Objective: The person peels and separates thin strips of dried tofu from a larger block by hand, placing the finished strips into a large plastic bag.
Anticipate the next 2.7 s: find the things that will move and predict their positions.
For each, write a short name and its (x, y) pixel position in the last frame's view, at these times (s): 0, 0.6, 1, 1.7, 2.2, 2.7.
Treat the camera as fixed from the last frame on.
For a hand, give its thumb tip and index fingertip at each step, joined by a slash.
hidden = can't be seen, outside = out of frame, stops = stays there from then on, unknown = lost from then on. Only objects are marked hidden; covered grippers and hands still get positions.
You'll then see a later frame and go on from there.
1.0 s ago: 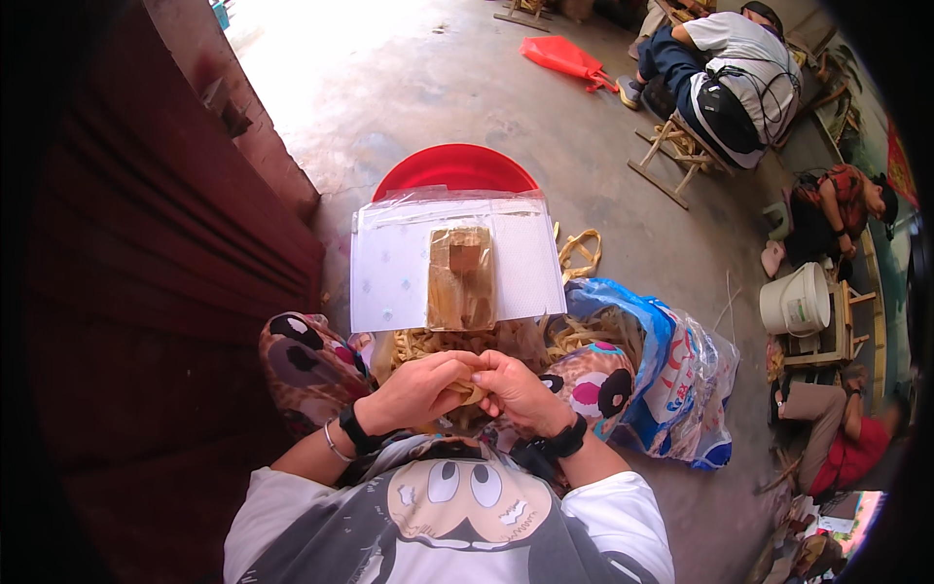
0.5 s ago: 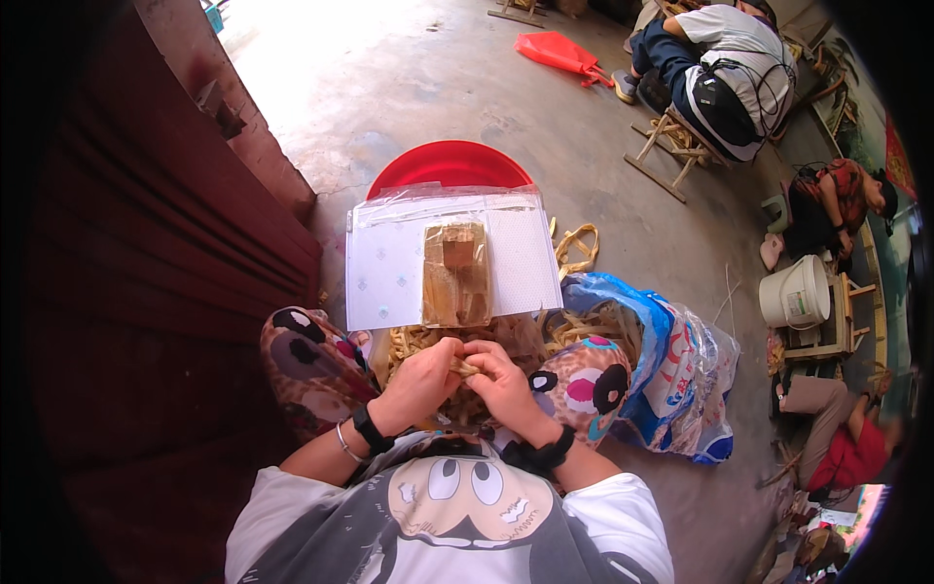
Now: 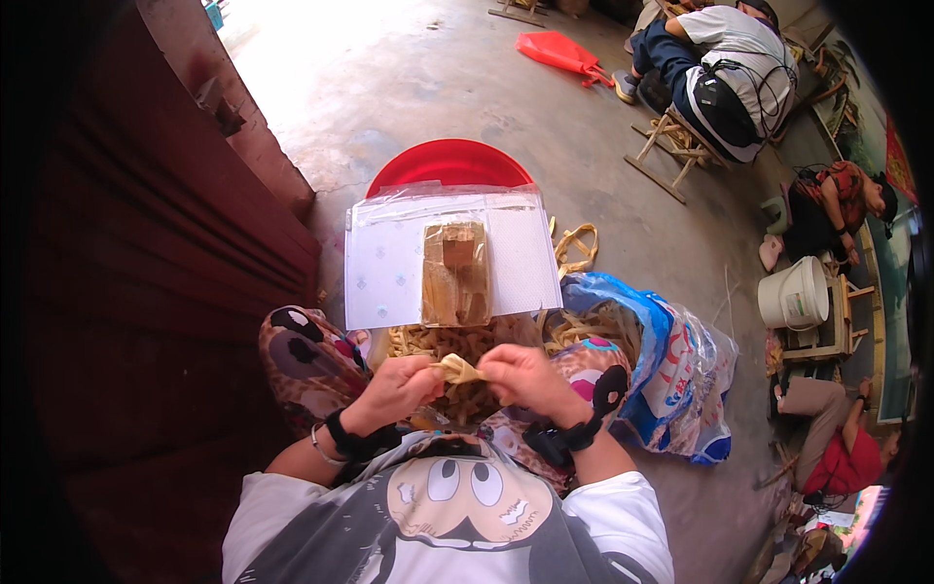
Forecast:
pale yellow dried tofu strip: (457, 369) (457, 375) (468, 375) (462, 293) (451, 344) (459, 378)
left hand: (444, 377)/(440, 390) (438, 364)/(442, 362) (440, 381)/(448, 370) (429, 306)/(434, 297) (407, 334)/(416, 320) (426, 357)/(434, 360)
right hand: (484, 368)/(477, 367) (490, 365)/(489, 369) (499, 358)/(497, 362) (490, 296)/(493, 290) (481, 375)/(469, 363) (467, 405)/(453, 362)

